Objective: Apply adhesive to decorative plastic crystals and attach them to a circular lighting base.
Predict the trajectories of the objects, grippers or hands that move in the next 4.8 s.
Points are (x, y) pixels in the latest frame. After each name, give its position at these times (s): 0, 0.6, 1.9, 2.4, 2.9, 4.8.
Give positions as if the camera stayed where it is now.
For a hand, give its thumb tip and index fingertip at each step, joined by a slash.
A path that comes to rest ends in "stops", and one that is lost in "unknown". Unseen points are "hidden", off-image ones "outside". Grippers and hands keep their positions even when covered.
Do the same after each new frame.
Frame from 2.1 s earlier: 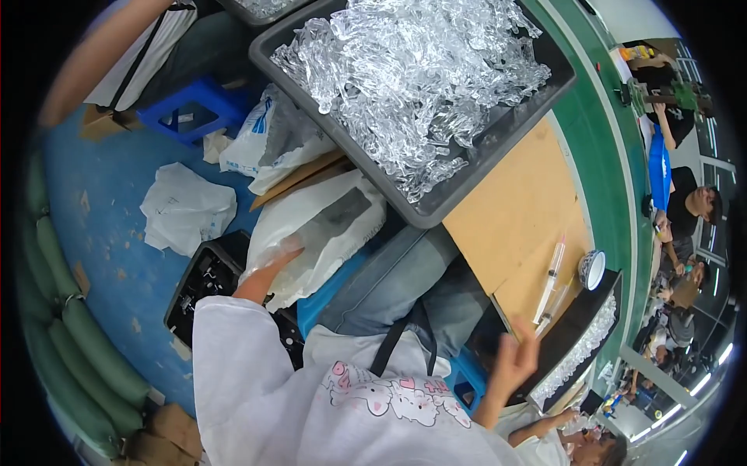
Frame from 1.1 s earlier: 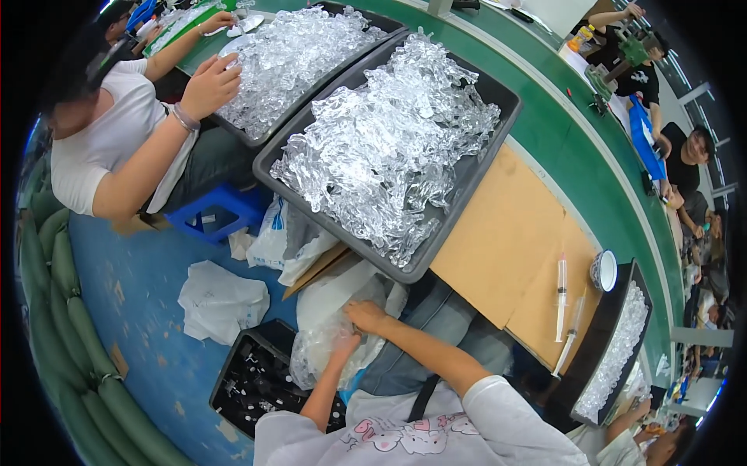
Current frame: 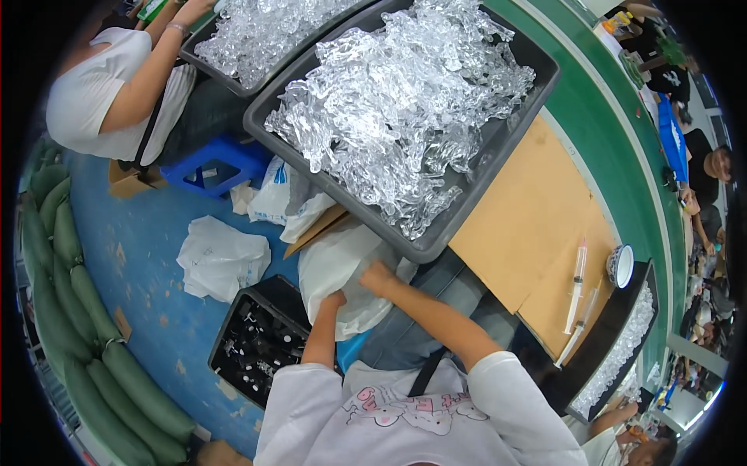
large white plastic bag: (345, 277) (359, 269) (370, 273) (367, 276) (371, 267) (374, 268)
left hand: (354, 289)/(352, 281) (366, 272)/(368, 271) (400, 283)/(397, 274) (401, 286)/(399, 281) (398, 290)/(402, 281) (364, 265)/(376, 259)
right hand: (381, 283)/(382, 284) (369, 279)/(372, 280) (399, 273)/(401, 271) (398, 280)/(400, 276) (394, 263)/(396, 254) (380, 274)/(379, 273)

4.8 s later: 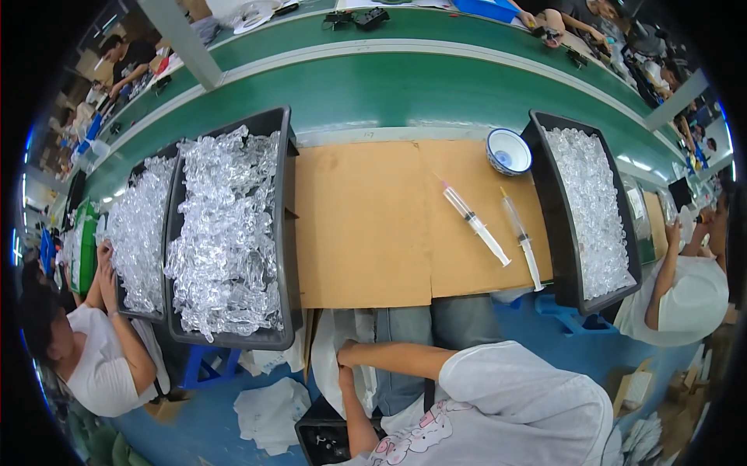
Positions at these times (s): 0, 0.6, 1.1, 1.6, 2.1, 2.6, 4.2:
syringe with pink needle: (474, 221) (474, 221) (459, 219) (534, 196) (543, 158) (549, 144) (538, 144)
large white plastic bag: (341, 361) (331, 364) (337, 361) (336, 362) (364, 379) hidden hidden
left hand: (338, 363)/(342, 351) (331, 366)/(330, 362) (345, 352)/(346, 343) (343, 358)/(343, 351) (373, 327)/(375, 312) (534, 159)/(537, 136) (525, 158)/(524, 145)
right hand: (345, 363)/(345, 362) (346, 380)/(342, 379) (475, 249)/(469, 222) (552, 223)/(547, 198) (569, 159)/(553, 146) (567, 142)/(551, 132) (541, 120)/(538, 140)

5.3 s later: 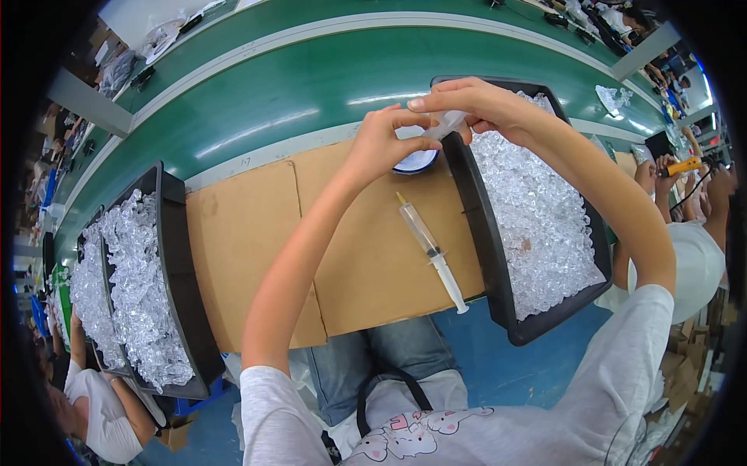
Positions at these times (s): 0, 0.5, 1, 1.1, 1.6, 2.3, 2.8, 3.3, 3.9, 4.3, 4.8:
syringe with pink needle: (441, 127) (440, 124) (433, 121) (435, 121) (432, 124) (411, 115) (413, 121) stops
left hand: (437, 149)/(428, 132) (438, 145)/(430, 126) (436, 143)/(426, 125) (437, 144)/(427, 125) (432, 145)/(423, 125) (416, 129)/(417, 118) (428, 126)/(429, 120) (427, 130)/(429, 121) (429, 135)/(431, 121) (430, 136)/(430, 118) (433, 137)/(431, 124)
right hand: (416, 108)/(432, 120) (412, 103)/(437, 120) (406, 105)/(421, 114) (405, 104)/(424, 117) (401, 109)/(422, 123) (403, 102)/(424, 86) (409, 107)/(428, 97) (414, 111)/(434, 102) stops

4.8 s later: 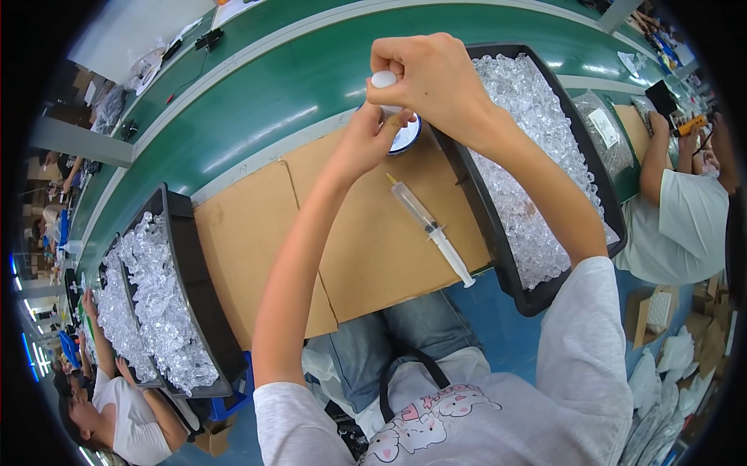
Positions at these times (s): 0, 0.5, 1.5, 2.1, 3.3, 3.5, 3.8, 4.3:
syringe with pink needle: (388, 103) (390, 102) (393, 100) (394, 102) (402, 98) (403, 102) (400, 106) (396, 98)
left hand: (410, 113)/(407, 102) (411, 115)/(408, 109) (414, 113)/(410, 108) (414, 117)/(411, 108) (414, 117)/(408, 89) (399, 115)/(385, 86) (378, 68)/(390, 100) (398, 68)/(395, 93)
right hand: (379, 89)/(395, 76) (382, 84)/(399, 72) (384, 76)/(399, 61) (380, 64)/(396, 52) (391, 68)/(402, 95) (396, 71)/(406, 97) (388, 84)/(396, 109) (388, 72)/(391, 94)

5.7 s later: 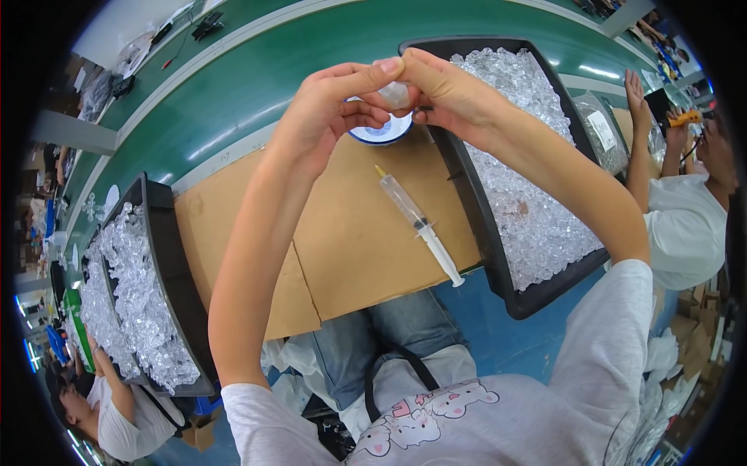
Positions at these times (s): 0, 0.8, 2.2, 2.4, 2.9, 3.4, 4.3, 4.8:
syringe with pink needle: (394, 94) (392, 97) (394, 84) (391, 90) (378, 84) stops
left hand: (394, 62)/(384, 88) (394, 69)/(387, 83) (417, 114)/(413, 64) (420, 121)/(421, 84) (402, 74)/(399, 76) (401, 73)/(401, 83) (406, 77)/(401, 85) (409, 80)/(404, 85)
right hand: (386, 57)/(387, 76) (383, 62)/(396, 78) (379, 60)/(388, 76) (376, 64)/(396, 67) (356, 74)/(375, 61) (361, 62)/(378, 58) (364, 58)/(379, 56) (375, 55)/(381, 53)

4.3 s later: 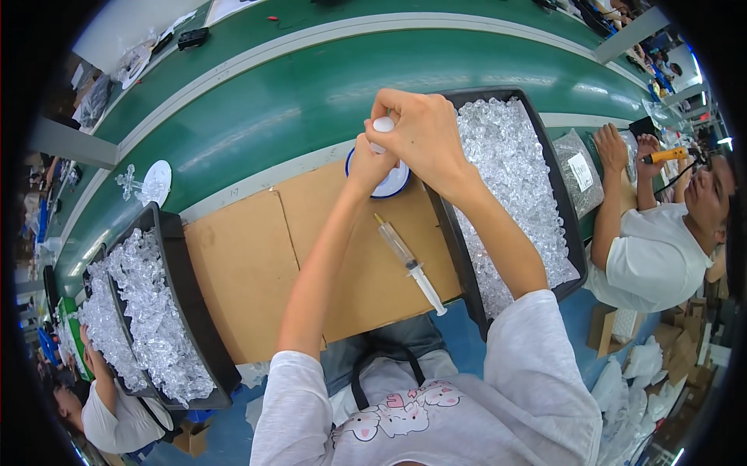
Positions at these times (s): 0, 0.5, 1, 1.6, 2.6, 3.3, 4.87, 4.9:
syringe with pink needle: (381, 143) (380, 144) (383, 144) (382, 146) (384, 149) (391, 150) (419, 196) (415, 198)
left hand: (406, 134)/(401, 139) (408, 137)/(403, 140) (409, 137)/(405, 140) (411, 140)/(408, 141) (409, 143)/(402, 159) (412, 145)/(405, 161) (255, 205)/(246, 189) (254, 207)/(245, 191)
right hand: (373, 124)/(385, 121) (383, 125)/(388, 121) (383, 123)/(390, 119) (372, 121)/(390, 115) (376, 120)/(395, 113) (381, 112)/(403, 108) (456, 242)/(464, 245) (445, 244)/(454, 246)

